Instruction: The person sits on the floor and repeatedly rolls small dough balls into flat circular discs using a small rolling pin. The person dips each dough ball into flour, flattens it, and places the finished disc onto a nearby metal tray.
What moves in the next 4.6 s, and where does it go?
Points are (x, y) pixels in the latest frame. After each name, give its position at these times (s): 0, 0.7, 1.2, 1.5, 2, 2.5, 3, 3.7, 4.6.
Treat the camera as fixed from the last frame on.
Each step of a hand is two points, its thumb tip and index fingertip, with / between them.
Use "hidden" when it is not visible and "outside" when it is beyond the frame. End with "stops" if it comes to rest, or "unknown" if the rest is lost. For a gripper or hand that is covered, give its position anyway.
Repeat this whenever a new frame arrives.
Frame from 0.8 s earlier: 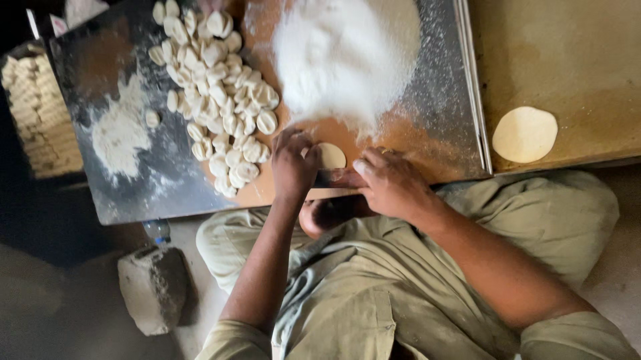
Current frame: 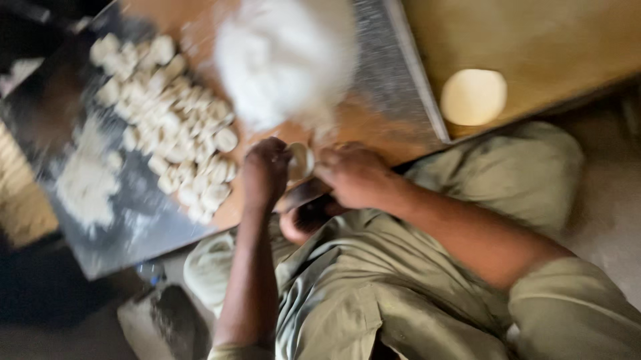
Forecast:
small dark wooden rolling pin: (311, 190) (322, 187) (313, 156) (315, 197) (318, 201) (310, 136) (314, 185) (314, 169) hidden
small dough piece: hidden hidden hidden hidden (302, 127) (305, 150) (297, 147) (299, 164) hidden
left hand: (295, 144)/(290, 141) (293, 116)/(288, 92) (226, 140)/(223, 137) (292, 155)/(295, 131) (315, 158)/(310, 129) (275, 81)/(249, 57) (287, 142)/(280, 138) (280, 144)/(278, 137) (629, 52)/(627, 40)
right hand: (333, 188)/(325, 173) (344, 179)/(334, 161) (337, 168)/(337, 145) (340, 198)/(325, 177) (343, 197)/(333, 179) (323, 142)/(336, 124) (340, 186)/(327, 167) (330, 176)/(328, 151) (352, 177)/(340, 155)

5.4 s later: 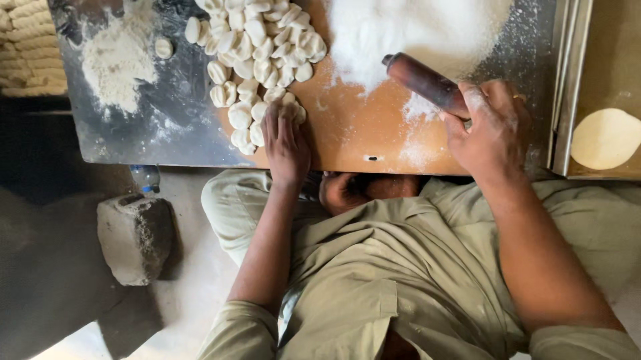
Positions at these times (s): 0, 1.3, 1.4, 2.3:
small dark wooden rolling pin: (433, 87) (395, 161) (396, 150) (406, 110)
small dough piece: (290, 110) (382, 126) (387, 117) hidden
left hand: (298, 124)/(289, 108) (389, 142)/(385, 100) (382, 123)/(370, 78) (396, 15)/outside
right hand: (439, 122)/(456, 88) (403, 174)/(407, 145) (403, 168)/(411, 137) (414, 116)/(431, 101)

